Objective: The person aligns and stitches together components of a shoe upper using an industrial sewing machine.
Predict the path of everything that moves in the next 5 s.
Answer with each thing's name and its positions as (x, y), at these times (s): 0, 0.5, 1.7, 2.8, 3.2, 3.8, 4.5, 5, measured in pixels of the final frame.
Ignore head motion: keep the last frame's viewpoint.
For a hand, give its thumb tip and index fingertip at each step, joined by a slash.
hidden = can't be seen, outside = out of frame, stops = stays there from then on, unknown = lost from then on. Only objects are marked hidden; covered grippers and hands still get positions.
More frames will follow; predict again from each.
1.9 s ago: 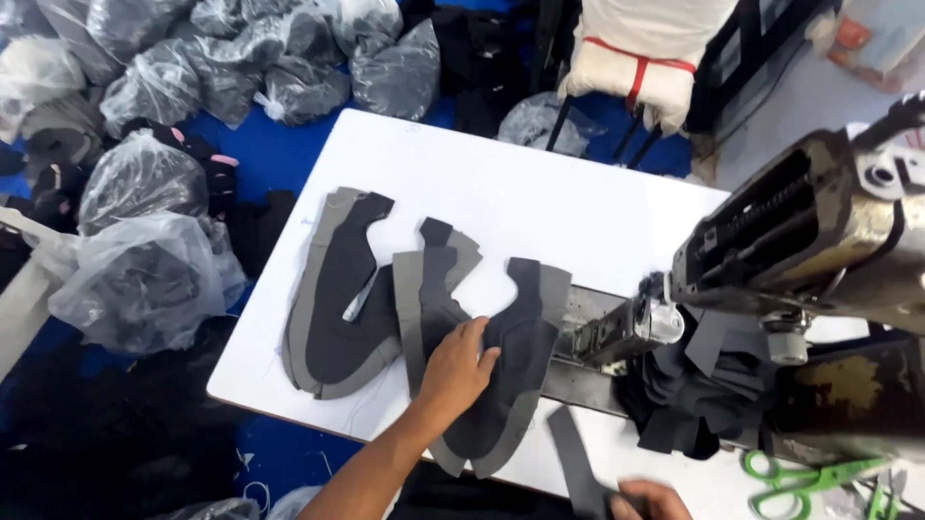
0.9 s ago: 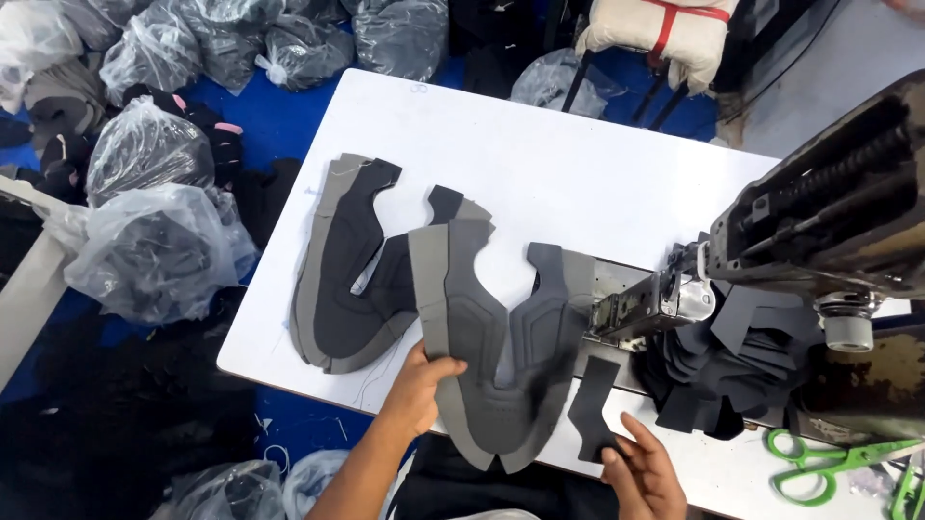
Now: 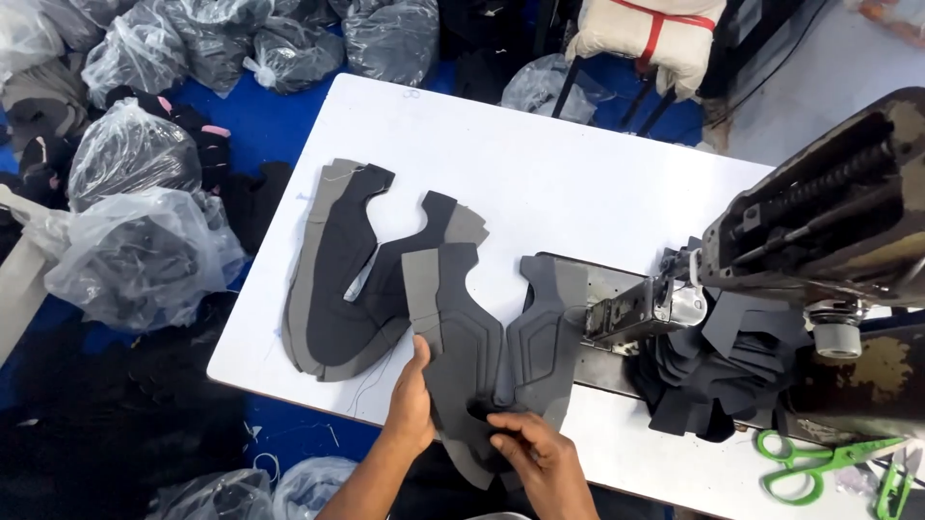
small angled black fabric strip: (457, 378) (456, 372) (433, 349) (428, 340) (431, 338) (436, 337) stops
left hand: (419, 341)/(455, 341) (415, 343)/(463, 340) (449, 354)/(459, 344) (454, 354)/(457, 344) (462, 354)/(461, 346) (462, 348)/(460, 339) stops
right hand: (495, 441)/(491, 419) (493, 412)/(492, 395) (570, 389)/(567, 373) (583, 386)/(584, 350) (588, 382)/(588, 350) (574, 376)/(588, 345) (500, 393)/(506, 367) (500, 389)/(505, 367)

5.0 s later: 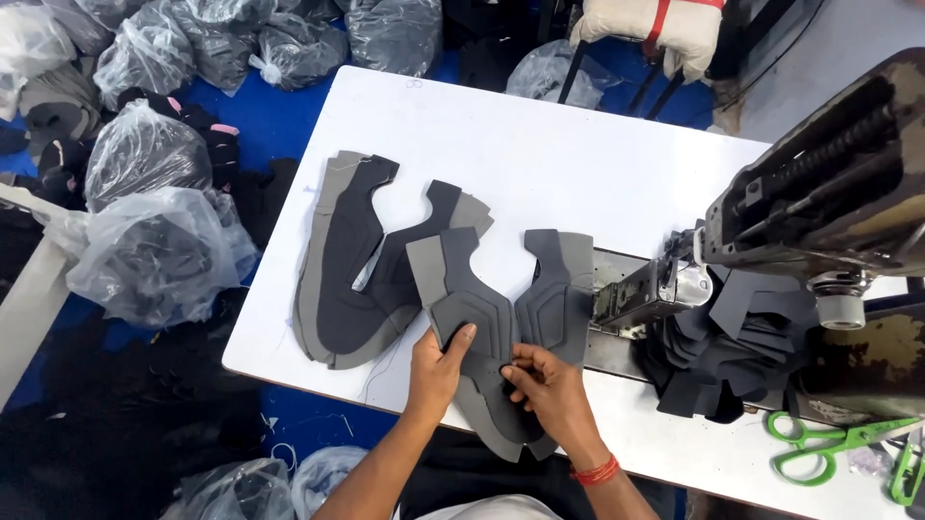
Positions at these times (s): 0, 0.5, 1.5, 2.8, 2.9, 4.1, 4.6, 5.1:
black and grey U-shaped shoe upper: (503, 387) (504, 388) (505, 390) (526, 388) (529, 388) (541, 381) (539, 378) (535, 376)
small angled black fabric strip: (448, 321) (452, 324) (455, 321) (441, 312) (442, 309) (448, 294) stops
left hand: (471, 327)/(474, 326) (482, 364)/(476, 336) (485, 364)/(481, 342) (485, 360)/(473, 335) (488, 357)/(478, 336) (496, 349)/(489, 324) stops
right hand: (507, 370)/(512, 349) (506, 366)/(510, 351) (509, 368)/(510, 351) (579, 361)/(581, 332) (593, 354)/(584, 326) (625, 344)/(600, 322) (624, 345)/(606, 314) (617, 342)/(600, 313)

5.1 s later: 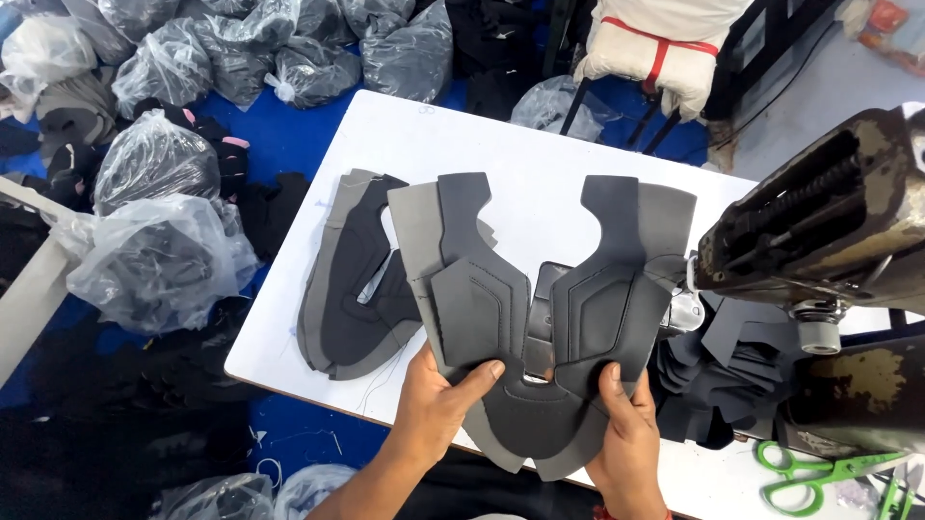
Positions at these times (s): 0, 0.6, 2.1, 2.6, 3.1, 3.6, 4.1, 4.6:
right hand: (614, 367)/(598, 338) (626, 358)/(589, 332) (669, 356)/(586, 332) (638, 362)/(589, 335) (603, 367)/(585, 341) (595, 371)/(591, 339) stops

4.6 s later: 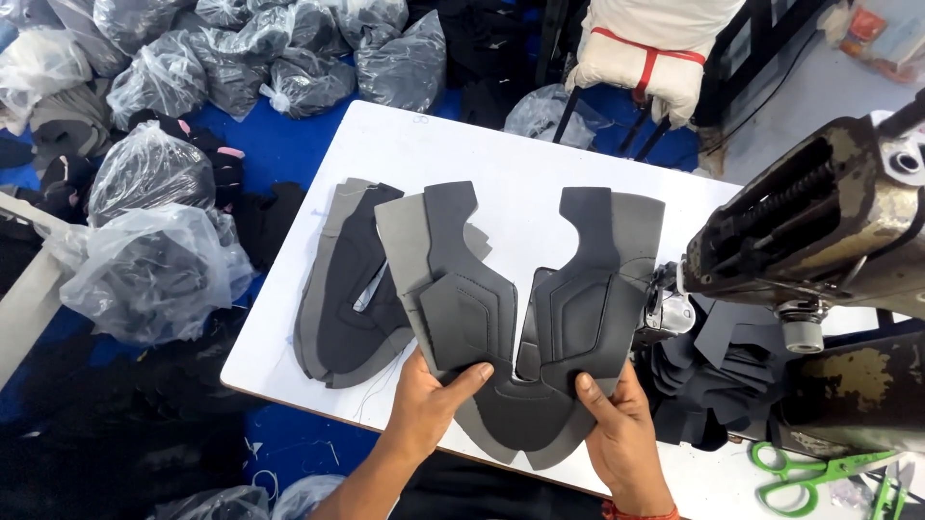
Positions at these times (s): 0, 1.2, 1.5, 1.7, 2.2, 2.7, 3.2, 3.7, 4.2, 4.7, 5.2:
black and grey U-shaped shoe upper: (526, 394) (525, 403) (528, 398) (533, 398) (529, 400) (529, 401) (515, 406) (493, 422) (486, 409) (503, 404) (502, 407)
small angled black fabric strip: (444, 322) (482, 352) (489, 335) (504, 334) (488, 334) (494, 336) (476, 339) (436, 350) (416, 330) (450, 328) (464, 336)
left hand: (487, 368)/(484, 348) (508, 402)/(506, 370) (506, 382)/(466, 310) (496, 356)/(485, 325) (487, 350)/(473, 346) (489, 351)/(456, 328) (496, 399)/(502, 384) (464, 397)/(464, 382) (451, 381)/(449, 370) (477, 380)/(476, 369) (489, 387)/(486, 375)
right hand: (585, 374)/(586, 338) (534, 401)/(537, 375) (542, 399)/(551, 374) (549, 401)/(559, 376) (541, 403)/(551, 375) (545, 405)/(555, 377) (521, 406)/(528, 383) (566, 397)/(572, 379) (559, 409)/(581, 359) (573, 389)/(597, 358) (518, 393)/(516, 369)

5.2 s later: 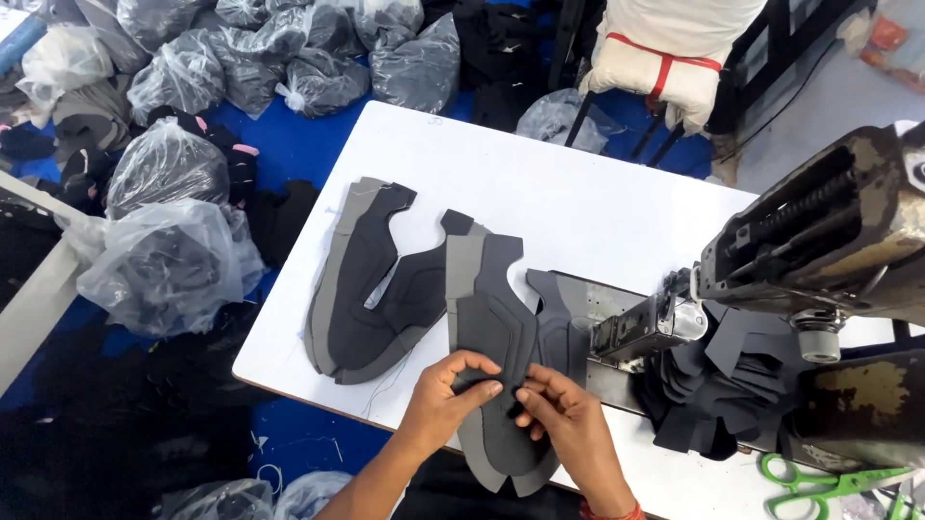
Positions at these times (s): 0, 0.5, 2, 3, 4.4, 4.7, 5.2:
black and grey U-shaped shoe upper: (510, 407) (511, 408) (527, 410) (530, 393) (533, 383) stops
small angled black fabric strip: (474, 335) (474, 334) (458, 328) (445, 313) stops
left hand: (498, 387)/(495, 375) (501, 389)/(499, 375) (498, 387)/(495, 380) (496, 371)/(494, 363) (501, 362)/(501, 341) (501, 361)/(501, 342) (503, 367)/(501, 354)
right hand: (527, 393)/(526, 369) (527, 394)/(528, 372) (580, 397)/(570, 376) (585, 386)/(592, 349) (592, 374)/(599, 335) stops

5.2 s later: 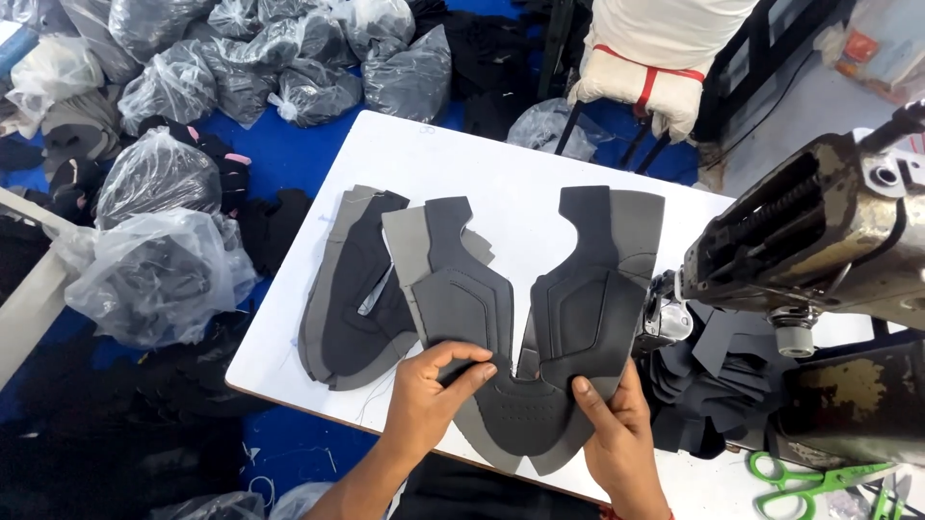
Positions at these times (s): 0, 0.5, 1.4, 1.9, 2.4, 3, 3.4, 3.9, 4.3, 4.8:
black and grey U-shaped shoe upper: (526, 391) (528, 392) (503, 424) (503, 421) (506, 421) (501, 421) stops
small angled black fabric strip: (432, 313) (434, 315) (446, 346) (451, 346) (454, 346) (451, 357) (443, 358) (445, 359) (468, 384) (467, 396)
left hand: (491, 372)/(489, 359) (495, 374)/(495, 353) (490, 396)/(489, 380) (493, 400)/(493, 383) (492, 397)/(494, 379) (441, 362)/(416, 318) (433, 360)/(413, 321) (426, 356)/(426, 330) (466, 401)/(462, 383) (460, 391)/(451, 384)
right hand: (581, 381)/(585, 341) (586, 380)/(594, 339) (523, 402)/(519, 382) (513, 400)/(515, 386) (515, 397)/(524, 388) (508, 400)/(516, 398) (497, 394)/(504, 397) stops

